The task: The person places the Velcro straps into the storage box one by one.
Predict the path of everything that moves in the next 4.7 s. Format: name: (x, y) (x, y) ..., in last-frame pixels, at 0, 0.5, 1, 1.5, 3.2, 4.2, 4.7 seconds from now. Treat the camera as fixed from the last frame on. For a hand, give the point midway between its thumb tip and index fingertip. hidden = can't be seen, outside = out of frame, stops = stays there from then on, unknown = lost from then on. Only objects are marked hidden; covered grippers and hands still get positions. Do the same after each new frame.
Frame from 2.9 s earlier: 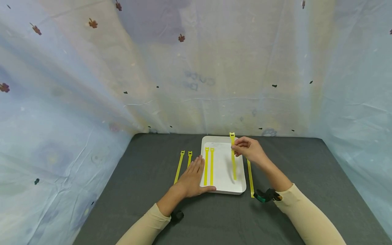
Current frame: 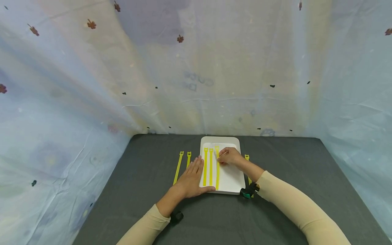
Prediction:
right hand: (216, 159) (216, 160) (217, 160) (217, 161) (241, 155) (248, 163) (246, 163)

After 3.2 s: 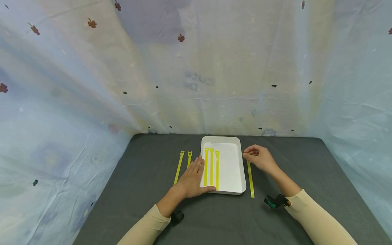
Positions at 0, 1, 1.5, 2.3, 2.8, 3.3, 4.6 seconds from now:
yellow Velcro strap: (251, 176) (251, 176) (251, 175) (255, 176) (257, 174) (255, 169) (243, 154)
right hand: (242, 154) (249, 162) (247, 163) (249, 164) (249, 162) (248, 156) (239, 143)

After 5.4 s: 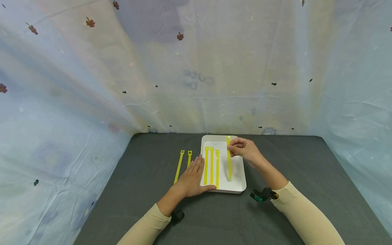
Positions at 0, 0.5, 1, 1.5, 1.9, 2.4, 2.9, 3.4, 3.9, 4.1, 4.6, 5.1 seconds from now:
yellow Velcro strap: (230, 159) (226, 163) (225, 164) stops
right hand: (226, 148) (223, 149) (222, 151) (220, 150) (221, 152) (221, 154) (222, 154) (221, 154) (222, 151) (224, 151) (232, 154) (237, 161)

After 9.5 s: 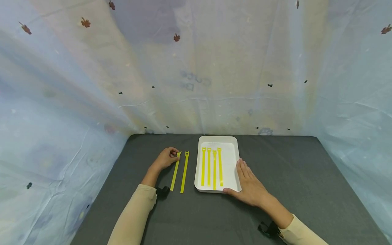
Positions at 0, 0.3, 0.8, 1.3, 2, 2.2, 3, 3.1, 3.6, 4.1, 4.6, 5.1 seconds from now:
yellow Velcro strap: (175, 171) (176, 171) (176, 170) (175, 168) (182, 160) (184, 160) (204, 158) (207, 158) (219, 159) (229, 158) (229, 161) (232, 165)
left hand: (176, 156) (176, 156) (175, 154) (174, 152) (178, 144) (181, 142) (203, 138) (206, 138) (218, 140) (226, 140) (226, 144) (229, 149)

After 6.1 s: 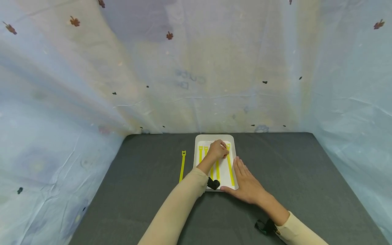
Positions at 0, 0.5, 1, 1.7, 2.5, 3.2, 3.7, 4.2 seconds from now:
left hand: (225, 151) (226, 150) (223, 147) (203, 143) (181, 150) (180, 156) stops

